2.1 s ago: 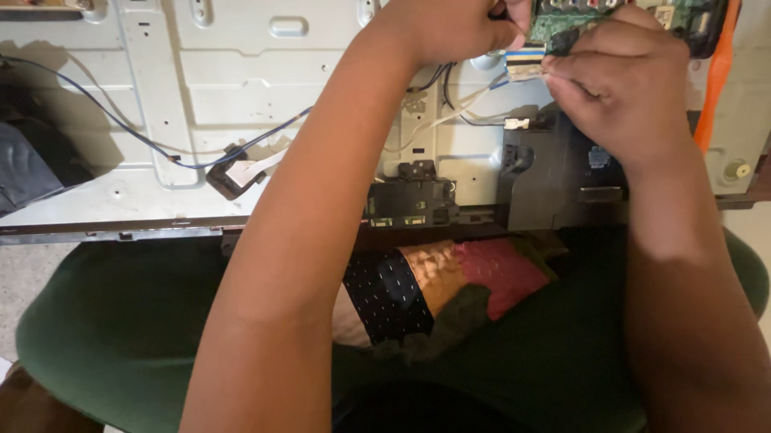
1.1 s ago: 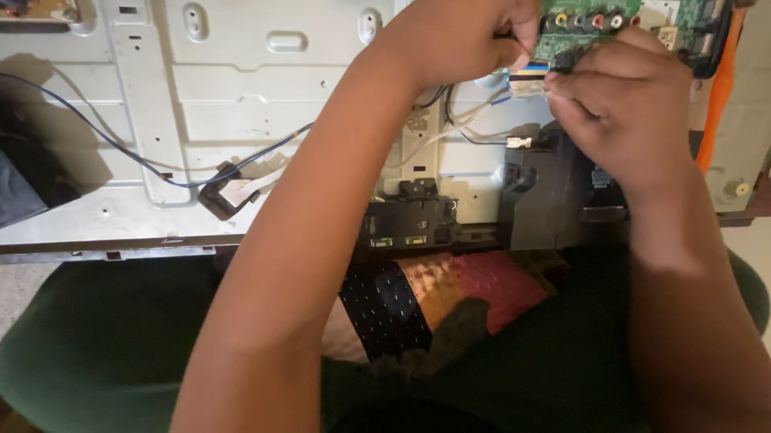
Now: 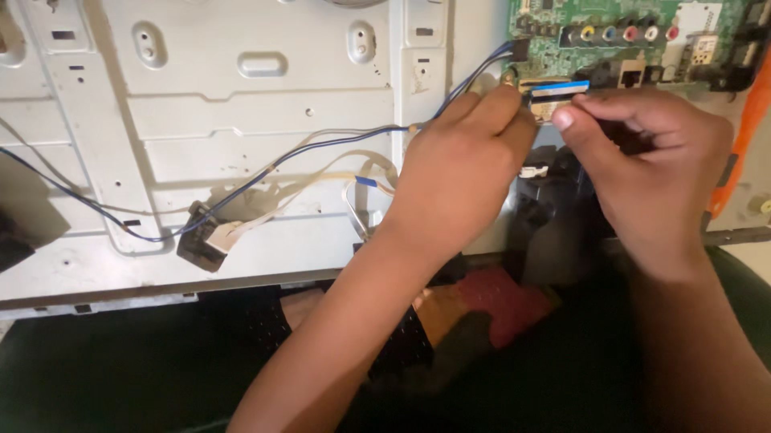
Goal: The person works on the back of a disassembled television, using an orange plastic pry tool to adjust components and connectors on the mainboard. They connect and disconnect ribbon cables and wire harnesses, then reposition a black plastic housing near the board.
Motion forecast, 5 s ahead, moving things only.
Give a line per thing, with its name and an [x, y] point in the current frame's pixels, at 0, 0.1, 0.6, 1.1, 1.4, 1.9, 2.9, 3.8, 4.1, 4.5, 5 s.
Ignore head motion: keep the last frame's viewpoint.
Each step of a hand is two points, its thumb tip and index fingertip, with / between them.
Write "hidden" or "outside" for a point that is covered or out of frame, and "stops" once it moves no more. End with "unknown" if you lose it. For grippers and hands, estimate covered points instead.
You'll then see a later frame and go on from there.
left hand: [510, 143]/[521, 127] [507, 144]/[518, 129] [507, 141]/[509, 127] [515, 141]/[506, 153] [516, 144]/[507, 159] [512, 152]/[508, 159] [509, 138]/[509, 140] [513, 141]/[512, 137] [516, 140]/[512, 136] [515, 134]/[512, 135] [515, 132]/[518, 123]
right hand: [564, 112]/[579, 102] [562, 112]/[577, 99] [556, 119]/[574, 97] [562, 127]/[569, 97] [562, 124]/[568, 103] [568, 128]/[567, 107] [569, 121]/[570, 114] [573, 115]/[571, 105] [560, 115]/[569, 110] [563, 116]/[568, 100] [566, 109]/[571, 95]

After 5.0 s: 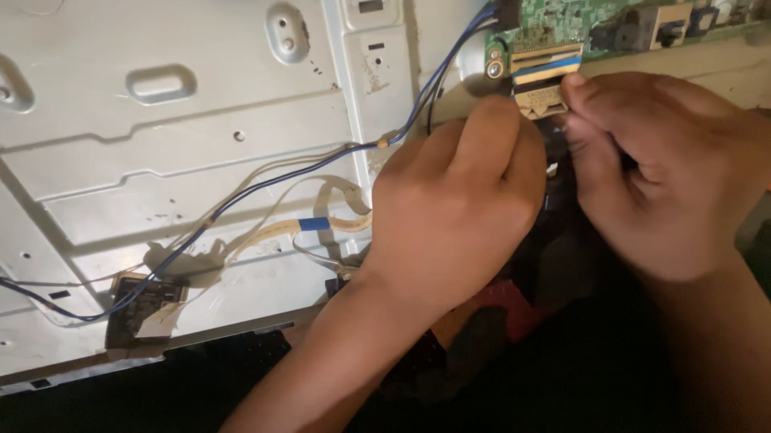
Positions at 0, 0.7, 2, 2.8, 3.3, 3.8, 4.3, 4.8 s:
flat ribbon cable with blue-edged connector: [543, 88] [544, 93] [546, 97] [545, 85] [542, 86] [541, 98] [539, 99] [543, 103]
left hand: [505, 152]/[506, 142] [506, 148]/[509, 152] [512, 165]/[513, 145] [507, 155]/[508, 132] [509, 154]/[511, 133] [505, 166]/[505, 156] [509, 161]/[505, 157] [513, 159]/[506, 166]
right hand: [572, 111]/[578, 93] [576, 108]/[578, 92] [569, 111]/[565, 81] [577, 112]/[585, 80] [577, 110]/[580, 71] [575, 126]/[578, 96] [566, 132]/[573, 102] [575, 133]/[578, 103]

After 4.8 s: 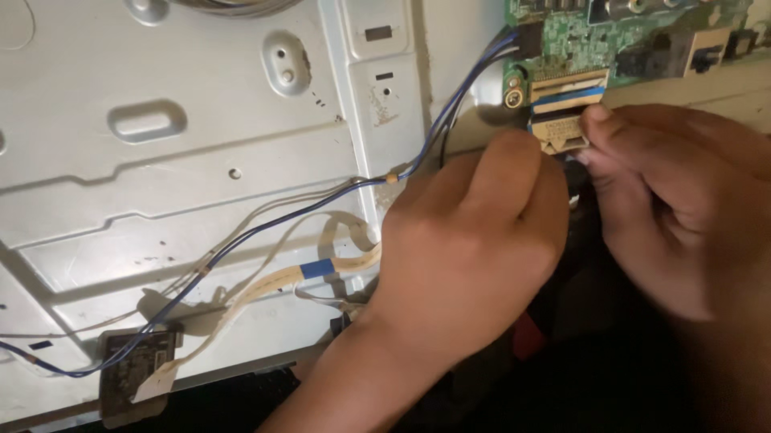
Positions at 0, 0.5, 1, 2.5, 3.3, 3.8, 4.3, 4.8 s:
flat ribbon cable with blue-edged connector: [563, 123] [565, 117] [569, 115] [593, 121] [610, 135] [608, 137] [614, 118] [599, 108]
left hand: [529, 185]/[521, 194] [526, 182]/[521, 195] [533, 188]/[528, 188] [558, 169]/[559, 171] [581, 161]/[614, 107] [575, 117]/[554, 95] [569, 101]/[564, 97] [497, 149]/[496, 146]
right hand: [598, 152]/[601, 121] [590, 141]/[594, 116] [607, 131]/[605, 113] [613, 145]/[662, 152] [609, 159]/[613, 140] [638, 167]/[636, 149] [626, 140]/[627, 122] [613, 123]/[621, 103]

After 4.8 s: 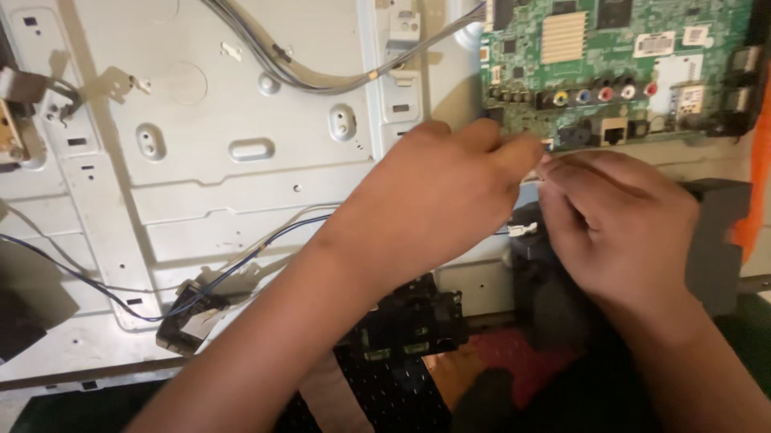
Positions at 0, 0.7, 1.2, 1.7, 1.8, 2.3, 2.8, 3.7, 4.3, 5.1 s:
flat ribbon cable with blue-edged connector: [536, 171] [539, 185] [530, 193] [526, 183] [526, 187] [521, 180] [535, 186] [509, 200] [505, 188] [514, 197]
left hand: [471, 195]/[472, 193] [484, 186]/[496, 182] [500, 174]/[511, 170] [509, 169]/[507, 163] [500, 170]/[499, 162] [518, 157]/[527, 151] [506, 235]/[484, 202] [504, 205]/[494, 222] [491, 186]/[487, 195] [495, 184]/[488, 185]
right hand: [547, 181]/[549, 168] [604, 189]/[598, 167] [542, 208]/[542, 183] [539, 203]/[542, 181] [542, 202]/[541, 181] [534, 198]/[538, 177] [542, 201]/[549, 179] [530, 201]/[556, 205] [525, 193]/[547, 203] [537, 198]/[547, 199]

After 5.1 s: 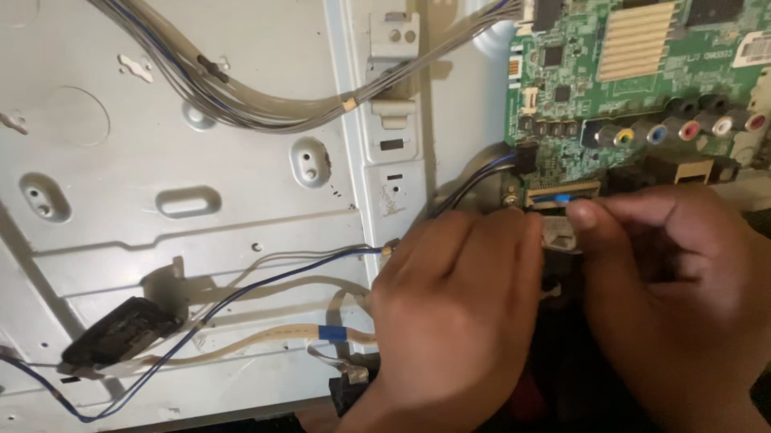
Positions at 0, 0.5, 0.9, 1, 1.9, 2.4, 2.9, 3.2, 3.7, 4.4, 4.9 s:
flat ribbon cable with blue-edged connector: [557, 224] [563, 218] [568, 223] [573, 225] [571, 218] [573, 213] [570, 212] [579, 212] [566, 211] [568, 222] [594, 251]
left hand: [537, 217]/[527, 221] [535, 231]/[532, 214] [568, 263]/[534, 216] [561, 266]/[535, 212] [538, 262]/[534, 200] [536, 240]/[544, 200] [547, 242]/[553, 208] [553, 242]/[561, 212] [543, 244]/[554, 219] [542, 239]/[552, 225] [542, 239]/[553, 212]
right hand: [584, 218]/[596, 217] [589, 214]/[598, 206] [574, 257]/[602, 197] [583, 252]/[617, 195] [580, 262]/[608, 211] [587, 258]/[611, 223] [584, 247]/[596, 217] [597, 243]/[608, 213] [585, 248]/[590, 215] [586, 272]/[591, 216] [608, 290]/[613, 235]

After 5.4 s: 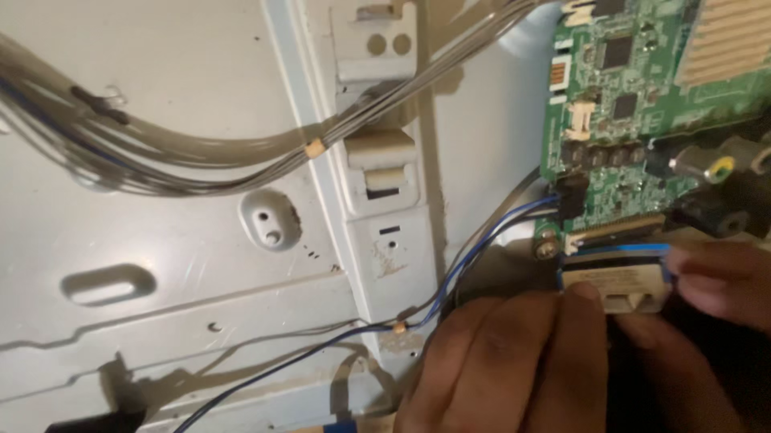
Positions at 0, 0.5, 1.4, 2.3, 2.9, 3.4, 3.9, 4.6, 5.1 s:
flat ribbon cable with blue-edged connector: [616, 279] [591, 294] [576, 275] [576, 271] [605, 306] [607, 310] [611, 307] [617, 285] [595, 297]
left hand: [570, 330]/[583, 297] [558, 315]/[571, 304] [560, 346]/[570, 305] [561, 358]/[578, 318] [563, 382]/[594, 340] [536, 315]/[560, 283] [534, 303]/[578, 279] [485, 340]/[487, 344] [534, 308]/[522, 273]
right hand: [642, 322]/[648, 276] [642, 339]/[642, 303] [621, 338]/[621, 290] [611, 299]/[623, 289] [622, 326]/[646, 324] [631, 343]/[654, 331] [629, 341]/[653, 334] [607, 329]/[625, 327] [605, 352]/[612, 335]

